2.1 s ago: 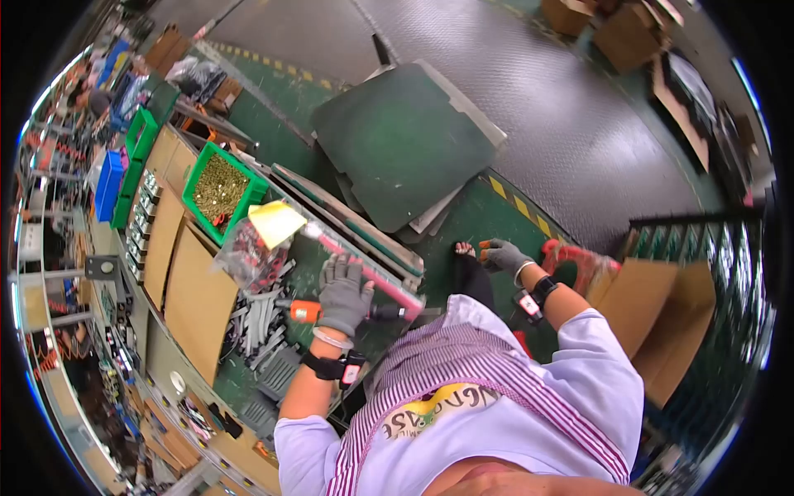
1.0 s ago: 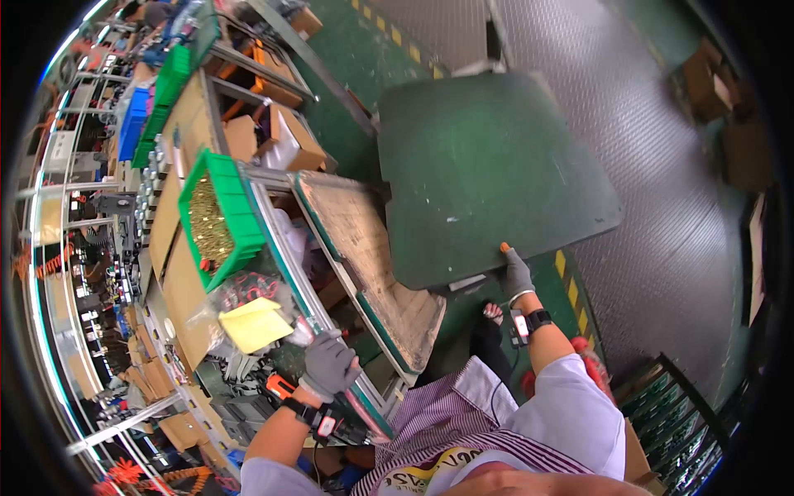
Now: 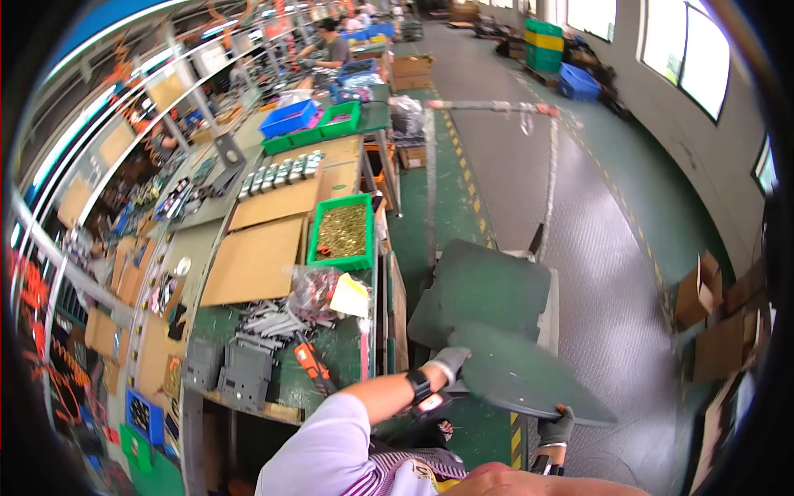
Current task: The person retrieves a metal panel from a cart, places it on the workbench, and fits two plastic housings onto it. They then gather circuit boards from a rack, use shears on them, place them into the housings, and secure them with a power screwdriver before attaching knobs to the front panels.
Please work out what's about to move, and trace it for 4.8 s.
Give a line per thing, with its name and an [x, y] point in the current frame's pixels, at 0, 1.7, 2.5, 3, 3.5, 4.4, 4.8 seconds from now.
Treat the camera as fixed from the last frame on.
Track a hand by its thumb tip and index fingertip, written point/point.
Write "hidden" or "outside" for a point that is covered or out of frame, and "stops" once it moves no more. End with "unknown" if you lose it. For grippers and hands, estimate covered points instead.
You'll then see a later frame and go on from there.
dark green work board: [521, 372] [129, 336] [136, 339] [149, 338] [151, 335] [163, 295] [171, 275]
left hand: [468, 355]/[466, 359] [128, 384]/[136, 386] [154, 413]/[158, 414] [164, 434]/[167, 433] [158, 418]/[161, 417] [170, 425]/[173, 424] [167, 409]/[171, 410]
right hand: [562, 407]/[559, 400] [145, 329]/[145, 330] [153, 396]/[150, 376] [162, 399]/[156, 383] [158, 400]/[154, 384] [163, 351]/[160, 339] [168, 327]/[164, 317]

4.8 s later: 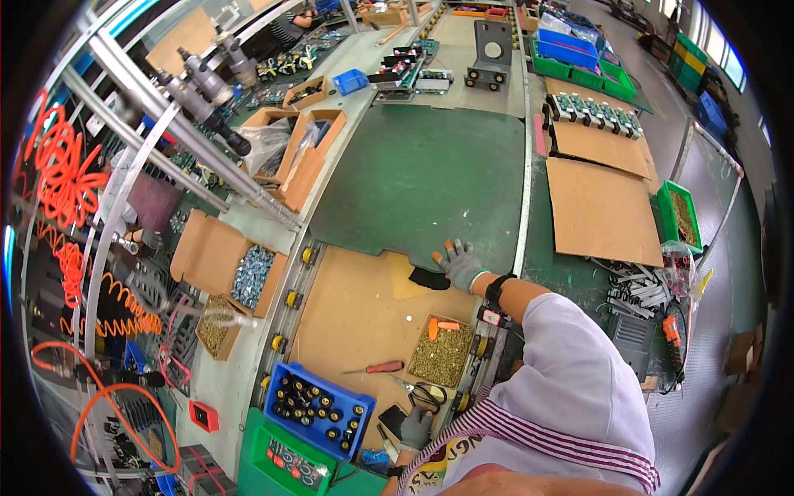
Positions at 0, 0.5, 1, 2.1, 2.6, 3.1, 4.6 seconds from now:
dark green work board: [428, 180] [446, 115] [449, 112] [411, 230] stops
grey vented housing panel: [562, 359] [562, 359] [562, 359] [562, 359] [562, 359] [573, 346] [571, 353]
left hand: [430, 413]/[426, 410] [435, 398]/[427, 394] [436, 384]/[428, 382] outside outside/[397, 493] [532, 367]/[521, 357] [533, 364]/[520, 368]
right hand: [452, 273]/[437, 253] [468, 165]/[468, 159] [472, 167]/[468, 159] [482, 233]/[471, 215] [558, 329]/[547, 309] [586, 352]/[595, 338] [617, 362]/[623, 352]

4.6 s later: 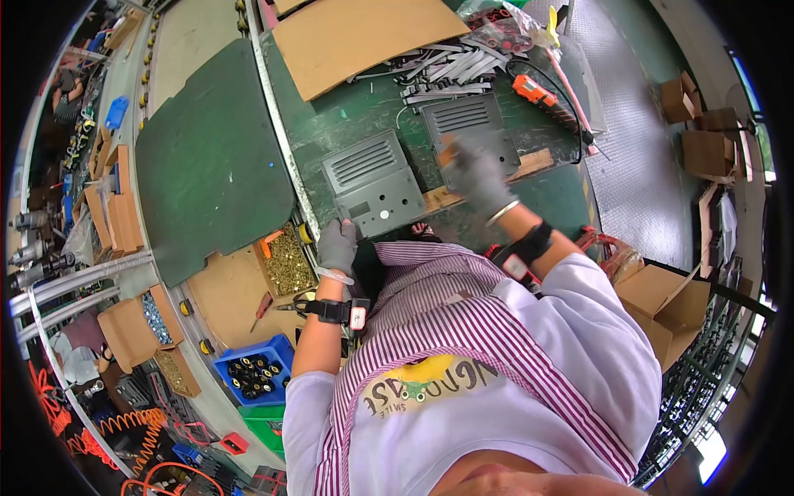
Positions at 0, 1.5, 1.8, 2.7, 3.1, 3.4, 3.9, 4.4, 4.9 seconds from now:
stack of grey vented housing panels: outside outside outside outside outside outside [335, 492] [392, 367] [409, 339]
left hand: [348, 220]/[345, 230] [324, 294]/[303, 289] [330, 443]/[315, 447] outside outside outside outside [368, 416]/[340, 389] [360, 337]/[359, 302]
right hand: [447, 159]/[452, 142] [442, 194]/[434, 174] [370, 326]/[359, 318] outside outside outside [331, 485]/[331, 480] [419, 386]/[370, 384] [427, 311]/[377, 318]

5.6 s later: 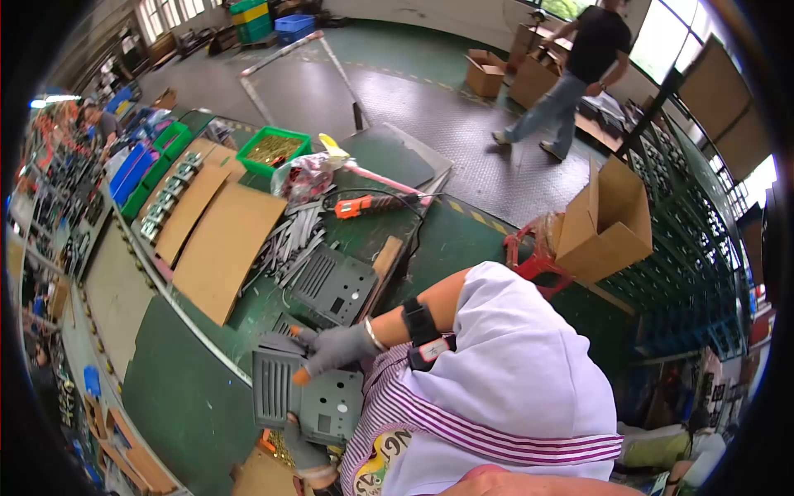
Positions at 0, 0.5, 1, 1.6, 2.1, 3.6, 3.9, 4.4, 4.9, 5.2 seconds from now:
stack of grey vented housing panels: [308, 394] [263, 366] [280, 358] [288, 359] [287, 358] [278, 347] stops
left hand: [287, 417]/[298, 401] [251, 388]/[256, 380] [269, 374]/[276, 376] [285, 378]/[278, 383] [297, 381]/[287, 383] outside/[386, 495] outside outside stops
right hand: [307, 382]/[299, 334] [279, 343]/[273, 331] [290, 335]/[292, 322] [300, 325]/[302, 320] [304, 328]/[313, 329] [359, 454]/[344, 458] [398, 486]/[391, 490] outside outside outside

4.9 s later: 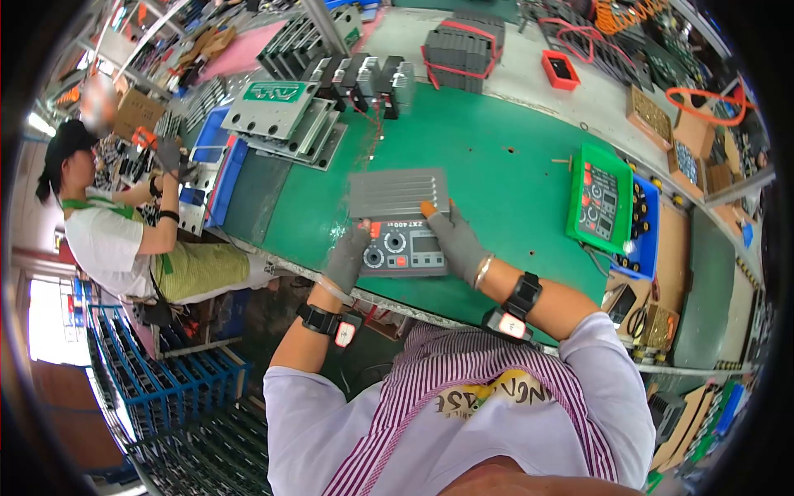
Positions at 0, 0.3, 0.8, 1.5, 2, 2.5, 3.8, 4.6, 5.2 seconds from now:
stack of grey vented housing panels: [399, 223] [410, 225] [586, 259] [615, 483] [641, 486] outside [642, 475] stops
left hand: [368, 226]/[372, 233] [376, 237]/[372, 225] [568, 368]/[582, 268] [649, 461]/[644, 443] [669, 471]/[655, 467] [666, 480]/[655, 483] [646, 467]/[645, 448] [639, 465]/[651, 444] [634, 461]/[632, 447]
right hand: [428, 208]/[445, 203] [438, 212]/[446, 208] [620, 271]/[584, 242] [627, 493]/[630, 474] outside/[641, 484] unknown

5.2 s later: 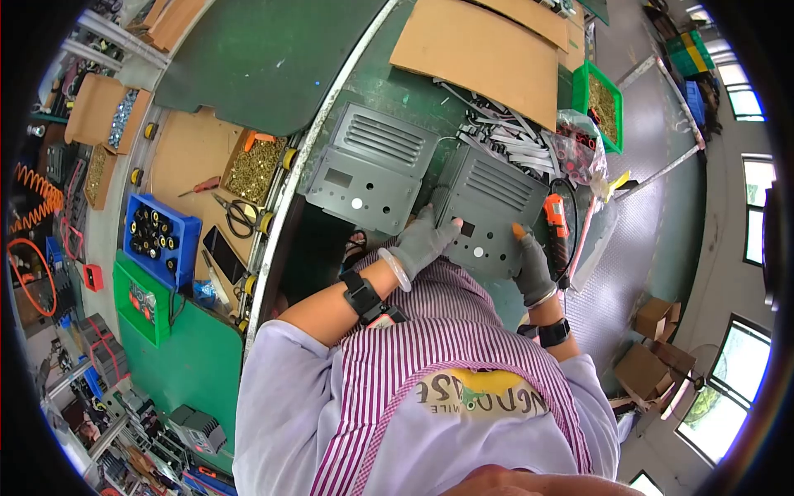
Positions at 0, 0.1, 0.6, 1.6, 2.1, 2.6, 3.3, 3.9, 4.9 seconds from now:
stack of grey vented housing panels: [488, 211] [488, 213] [516, 224] [511, 358] hidden hidden hidden hidden hidden
left hand: [453, 224]/[431, 213] [452, 226]/[430, 214] [440, 255]/[426, 244] [468, 409]/[468, 401] [515, 405]/[512, 399] outside outside outside outside
right hand: [519, 234]/[508, 225] [516, 238]/[504, 228] [532, 260]/[533, 243] [459, 447]/[463, 438] outside/[509, 495] outside outside unknown

